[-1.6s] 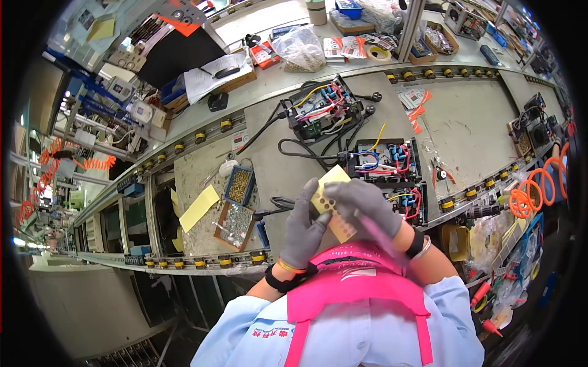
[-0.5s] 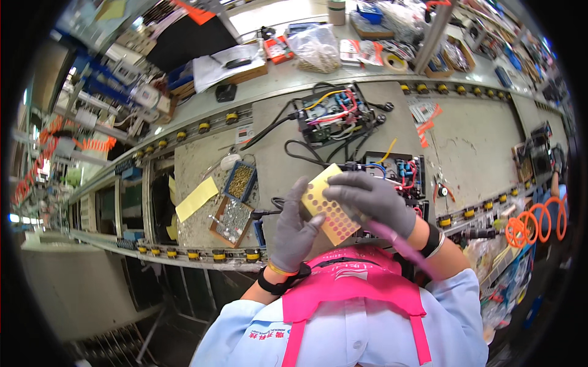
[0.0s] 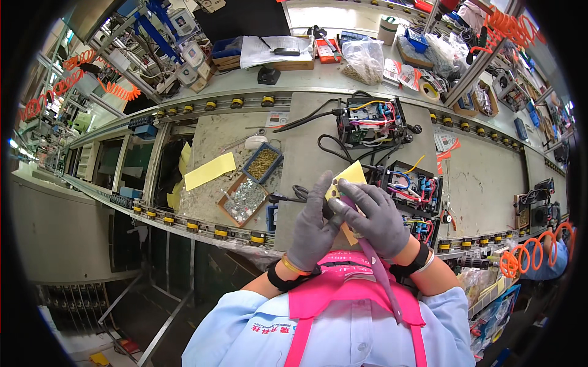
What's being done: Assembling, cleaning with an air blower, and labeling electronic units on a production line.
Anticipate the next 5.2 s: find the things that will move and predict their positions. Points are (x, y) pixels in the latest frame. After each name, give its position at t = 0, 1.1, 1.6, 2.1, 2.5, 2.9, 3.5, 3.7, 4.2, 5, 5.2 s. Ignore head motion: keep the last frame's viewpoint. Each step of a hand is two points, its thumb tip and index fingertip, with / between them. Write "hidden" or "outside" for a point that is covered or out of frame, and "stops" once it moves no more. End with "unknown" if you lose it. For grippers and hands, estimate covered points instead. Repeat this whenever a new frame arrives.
yellow sheet of round stickers: (347, 197) (284, 193) (282, 189) (231, 199) (239, 196) stops
long purple-handled blade tool: (375, 260) (388, 119) (389, 100) (438, 152) (459, 242) (488, 266) (512, 322) (482, 328) (474, 326) stops
left hand: (345, 214)/(326, 174) (268, 203)/(258, 183) (267, 200)/(257, 179) (227, 210)/(210, 201) (230, 205)/(218, 197) (253, 196)/(242, 183) (303, 219)/(299, 204) (302, 238)/(299, 223) (320, 262)/(318, 249) (312, 272)/(310, 261) (309, 270)/(306, 261)
right hand: (351, 220)/(333, 200) (348, 109)/(342, 107) (350, 104)/(343, 110) (406, 160)/(403, 156) (426, 235)/(423, 234) (461, 255)/(455, 254) (505, 311)/(502, 308) (473, 317)/(470, 320) outside (385, 353)/(394, 335) outside/(370, 366)

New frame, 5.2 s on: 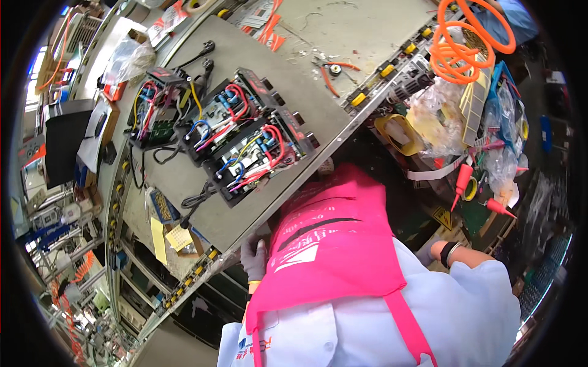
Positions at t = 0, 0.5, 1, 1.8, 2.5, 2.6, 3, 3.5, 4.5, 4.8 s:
black open-frame welder unit: (260, 158) (260, 158) (260, 158) (265, 185) (240, 192) stops
black open-frame welder unit: (226, 117) (226, 117) (226, 117) (226, 117) (226, 117) (226, 117) (226, 117) (226, 117) (244, 111) (242, 114)
left hand: (261, 241)/(254, 234) (253, 254)/(251, 248) (212, 222)/(206, 214) (260, 231)/(245, 232) (217, 212)/(206, 204) (217, 209)/(207, 200) (214, 206)/(205, 198) (214, 201)/(205, 199) (155, 145)/(146, 141) (207, 125)/(199, 132)
right hand: (420, 271)/(414, 256) (404, 255)/(403, 240) (359, 166)/(357, 141) (320, 198)/(300, 150) (263, 165)/(250, 124) (265, 166)/(258, 124) (263, 167)/(259, 128) (277, 171)/(268, 129) (255, 95)/(263, 72) (261, 101)/(267, 91)

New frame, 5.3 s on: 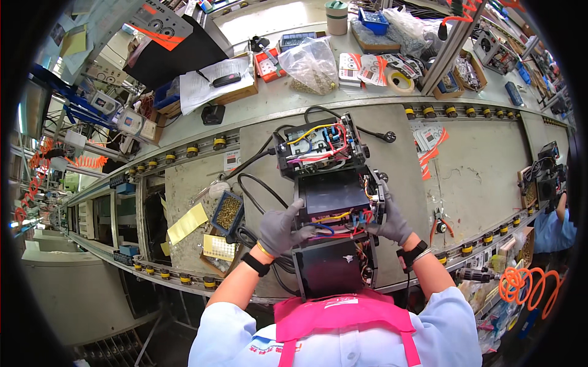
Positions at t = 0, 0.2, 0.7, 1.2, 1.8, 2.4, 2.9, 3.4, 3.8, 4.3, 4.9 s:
black open-frame welder unit: (338, 198) (338, 202) (341, 210) (342, 217) (337, 217) (339, 210) stops
black open-frame welder unit: (319, 147) (319, 147) (319, 147) (319, 147) (319, 147) (320, 147) (314, 148) (331, 144) (316, 154) stops
left hand: (311, 228)/(302, 200) (312, 225)/(304, 200) (316, 253)/(310, 225) (319, 259)/(311, 220) (328, 221)/(323, 200) (286, 155)/(280, 140) (280, 139)/(266, 138) (306, 114)/(299, 110) (277, 141)/(274, 130) (287, 161)/(274, 136) (286, 175)/(275, 145)
right hand: (363, 228)/(382, 180) (363, 226)/(384, 178) (364, 237)/(381, 198) (366, 215)/(385, 187) (364, 212)/(383, 176) (369, 221)/(370, 213) (366, 234)/(365, 221) (364, 245)/(365, 227) (366, 240)/(368, 220) (365, 159)/(373, 139) (351, 172)/(360, 140)

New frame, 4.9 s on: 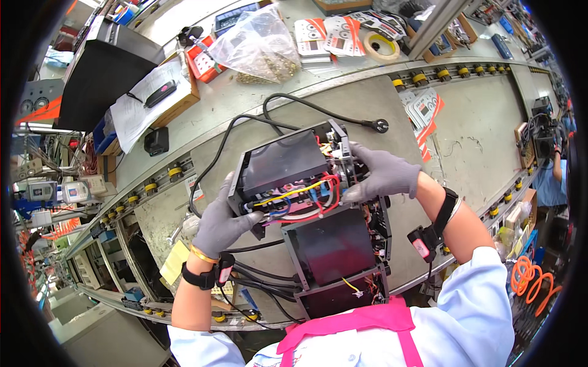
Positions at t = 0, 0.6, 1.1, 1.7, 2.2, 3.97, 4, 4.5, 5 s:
black open-frame welder unit: (292, 174) (289, 146) (287, 156) (288, 151) stops
red squeeze bottle with nozzle: hidden hidden hidden hidden hidden (465, 310) (466, 308) (517, 276) (511, 122)
left hand: (260, 215)/(235, 173) (270, 200)/(258, 172) (248, 242)/(235, 223) (357, 362)/(357, 359) (371, 354)/(372, 351) (401, 327)/(401, 319) (399, 327)/(398, 319) (359, 311)/(362, 298) (350, 288)/(349, 278)
right hand: (343, 198)/(345, 141) (345, 173)/(348, 115) (327, 147)/(342, 110) (440, 256)/(435, 252) (443, 274)/(442, 271) (467, 304)/(476, 299) (467, 306)/(475, 302) (533, 287)/(539, 253) (530, 127)/(524, 106)

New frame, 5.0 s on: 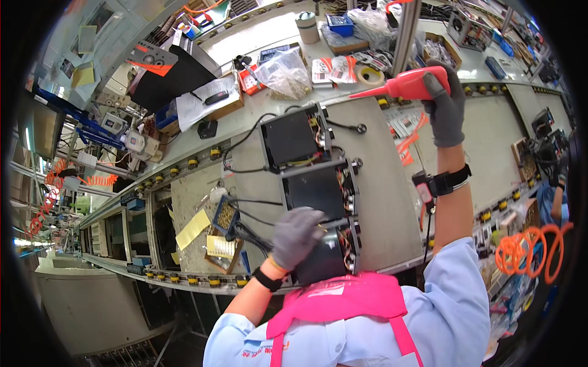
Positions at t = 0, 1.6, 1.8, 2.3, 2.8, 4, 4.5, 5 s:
red squeeze bottle with nozzle: (413, 84) (346, 109) (342, 116) (344, 116) (346, 112) (342, 109) (342, 108) (389, 148)
left hand: (321, 229)/(319, 214) (275, 168)/(258, 149) (275, 167)/(258, 147) (274, 166)/(260, 150) (271, 169)/(259, 152) (261, 171)/(251, 156) (260, 171)/(254, 156) (270, 194)/(260, 181)
right hand: (427, 81)/(428, 72) (341, 109)/(346, 94) (337, 117)/(340, 102) (342, 114)/(342, 98) (341, 112)/(344, 98) (332, 111)/(342, 96) (331, 110)/(339, 96) (388, 151)/(400, 130)

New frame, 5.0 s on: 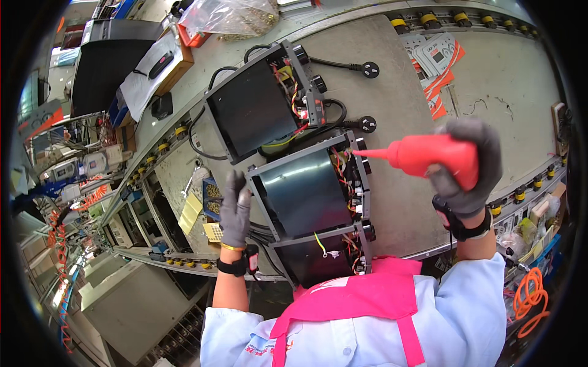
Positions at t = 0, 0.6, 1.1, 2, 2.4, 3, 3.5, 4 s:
red squeeze bottle with nozzle: (432, 158) (375, 175) (406, 223) (408, 227) (434, 201) (395, 178) (397, 181) (406, 182)
left hand: (247, 191)/(232, 170) (281, 223)/(277, 209) (282, 216)/(275, 211) (275, 219)/(271, 214) (264, 224)/(266, 215) (253, 230)/(253, 217) stops
right hand: (429, 165)/(456, 118) (367, 178)/(368, 154) (398, 224)/(416, 198) (395, 230)/(412, 208) (419, 215)/(440, 183) (382, 194)/(401, 162) (384, 198)/(398, 164) (394, 198)/(410, 165)

